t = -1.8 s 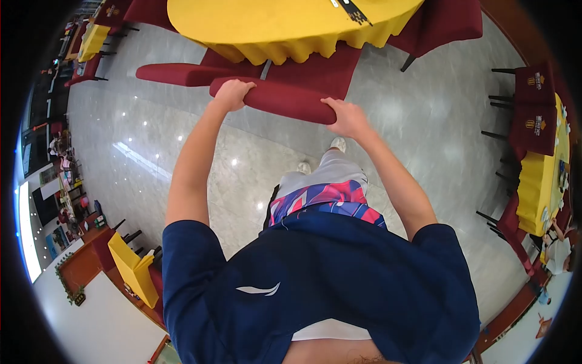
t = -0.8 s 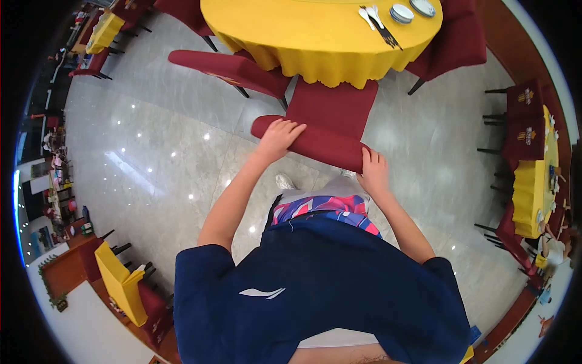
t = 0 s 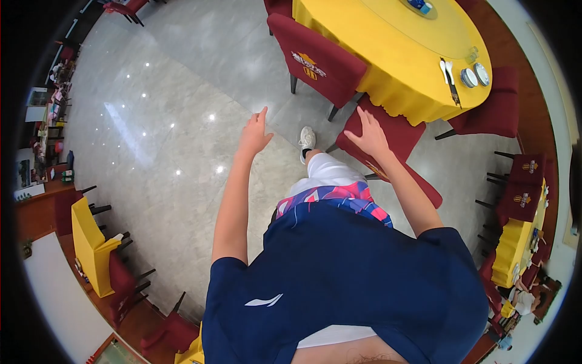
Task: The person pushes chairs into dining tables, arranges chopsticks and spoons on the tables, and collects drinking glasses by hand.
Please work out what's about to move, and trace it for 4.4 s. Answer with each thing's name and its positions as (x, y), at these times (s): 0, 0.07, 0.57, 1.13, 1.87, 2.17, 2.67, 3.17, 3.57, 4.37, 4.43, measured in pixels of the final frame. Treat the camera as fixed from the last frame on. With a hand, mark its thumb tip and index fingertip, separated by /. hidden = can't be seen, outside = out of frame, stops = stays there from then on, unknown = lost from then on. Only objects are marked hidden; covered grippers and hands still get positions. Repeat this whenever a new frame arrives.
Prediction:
red covered dining chair: (316, 62) (316, 62) (312, 53) (318, 63) (296, 87) (295, 85) (297, 73) stops
red covered dining chair: (278, 7) (278, 7) (278, 7) (278, 7) (278, 7) (278, 7) (278, 7) (278, 7) outside stops
left hand: (272, 134)/(267, 107) (268, 127)/(263, 100) (291, 40)/(302, 16) (282, 32)/(293, 24) (247, 59)/(255, 51) (243, 57)/(257, 42) (217, 12)/(229, 10) outside outside outside outside
right hand: (348, 133)/(362, 108) (344, 118)/(357, 93) (340, 63)/(353, 35) (340, 66)/(348, 51) (304, 99)/(313, 80) (304, 93)/(314, 75) (301, 62)/(309, 61) outside outside outside outside

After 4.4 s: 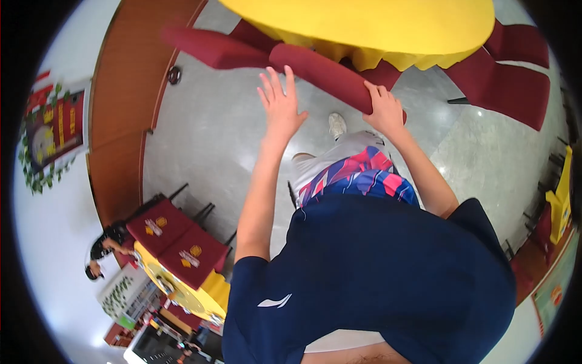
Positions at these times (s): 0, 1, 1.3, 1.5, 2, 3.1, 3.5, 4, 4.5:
red covered dining chair: (335, 77) (355, 81) (345, 86) (334, 99) (321, 114) stops
red covered dining chair: (223, 47) (223, 47) (223, 47) (223, 47) (223, 47) (245, 47) (239, 49) (241, 59) (221, 68)
left hand: (304, 109)/(287, 67) (300, 64)/(314, 51) (290, 72)/(306, 62) (274, 94)/(291, 82) (259, 119)/(274, 102) (168, 45)/(172, 23) (169, 40)/(174, 27) (166, 52)/(168, 42) (147, 72)/(148, 58)
right hand: (367, 115)/(368, 83) (381, 109)/(389, 95) (374, 119)/(378, 111) (360, 142)/(360, 132) (336, 161)/(341, 140) (218, 60)/(224, 33) (221, 58)/(222, 47) (212, 70)/(214, 55) (185, 85)/(189, 66)

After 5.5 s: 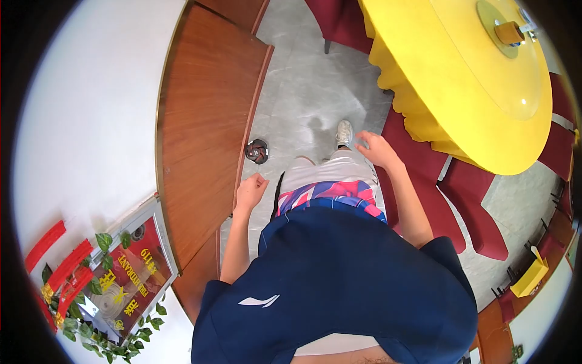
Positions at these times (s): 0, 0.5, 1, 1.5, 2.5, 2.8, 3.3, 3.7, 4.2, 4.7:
red covered dining chair: (341, 23) (341, 23) (341, 23) (341, 23) outside outside outside (330, 7) (335, 10) (303, 5)
left hand: (268, 181)/(261, 184) (235, 130)/(235, 132) (201, 81)/(196, 68) (218, 19)/outside outside outside outside outside outside outside
right hand: (357, 146)/(358, 136) (324, 104)/(330, 96) (259, 57)/(264, 35) (283, 0)/outside outside outside outside outside outside outside

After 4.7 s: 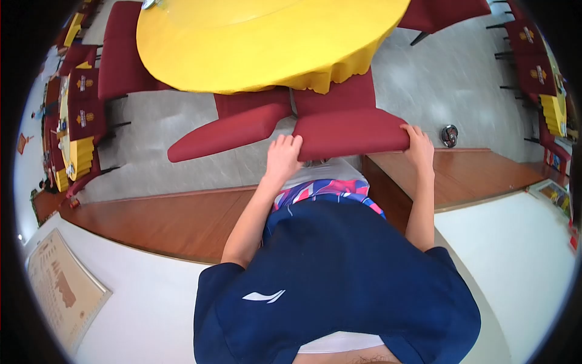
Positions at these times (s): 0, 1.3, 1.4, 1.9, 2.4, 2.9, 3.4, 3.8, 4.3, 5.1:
red covered dining chair: (232, 127) (237, 127) (234, 128) (234, 150) (219, 156) (191, 127) stops
left hand: (299, 155)/(298, 142) (176, 157)/(172, 142) (174, 158)/(172, 146) (179, 184)/(178, 172) (164, 191)/(161, 172) (125, 180)/(125, 175) (100, 156)/(100, 150) (97, 148)/(98, 144) (88, 132)/(90, 129) (88, 72)/(88, 57)
right hand: (412, 144)/(404, 128) (260, 134)/(247, 117) (260, 132)/(249, 120) (267, 170)/(252, 155) (208, 192)/(199, 169) (139, 176)/(137, 160) (117, 134)/(121, 121) (98, 103)/(103, 92) (98, 96)/(96, 81) (97, 86)/(100, 74)

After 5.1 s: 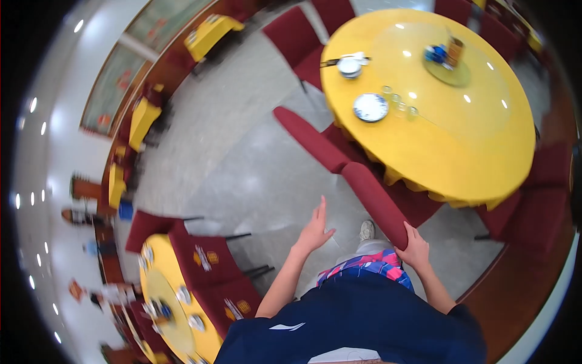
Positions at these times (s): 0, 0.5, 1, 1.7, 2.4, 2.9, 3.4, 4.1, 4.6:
red covered dining chair: (382, 200) (383, 205) (388, 207) (383, 210) (364, 228) (367, 233) stops
red covered dining chair: (314, 141) (314, 141) (314, 141) (314, 141) (314, 141) (320, 143) (327, 147) (303, 161) (296, 151)
left hand: (334, 232)/(322, 198) (338, 173)/(356, 150) (343, 179)/(359, 161) (341, 185)/(349, 174) (306, 193)/(325, 182) (278, 125)/(289, 112) (280, 116)/(287, 109) (257, 134)/(264, 128) (238, 127)/(246, 119)
right hand: (398, 246)/(410, 220) (399, 252)/(417, 232) (399, 249)/(412, 233) (392, 256)/(403, 244) (359, 265)/(376, 254) (316, 175)/(328, 154) (333, 165)/(337, 153) (302, 191)/(307, 180) (257, 154)/(268, 136)

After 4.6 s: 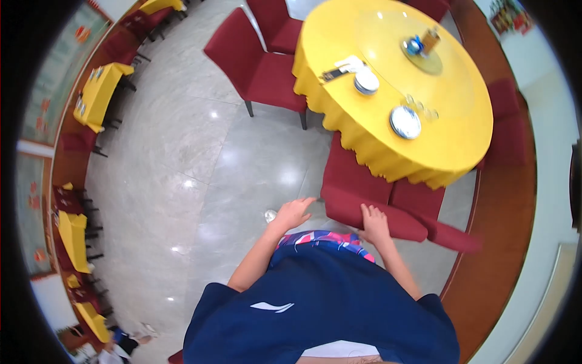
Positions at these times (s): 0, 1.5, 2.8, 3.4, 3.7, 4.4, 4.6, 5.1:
left hand: (310, 214)/(314, 197) (177, 241)/(177, 245) (104, 205)/(106, 205) (94, 209)/(95, 209) (80, 200)/(82, 201) (75, 190)/(76, 189) (79, 193)/(81, 194) (71, 185)/(72, 185)
right hand: (362, 230)/(364, 205) (158, 141)/(163, 140) (122, 139)/(123, 138) (89, 163)/(90, 162) (96, 159)/(98, 158) (82, 152)/(84, 151) (73, 153)/(74, 153) (77, 154)/(78, 153)

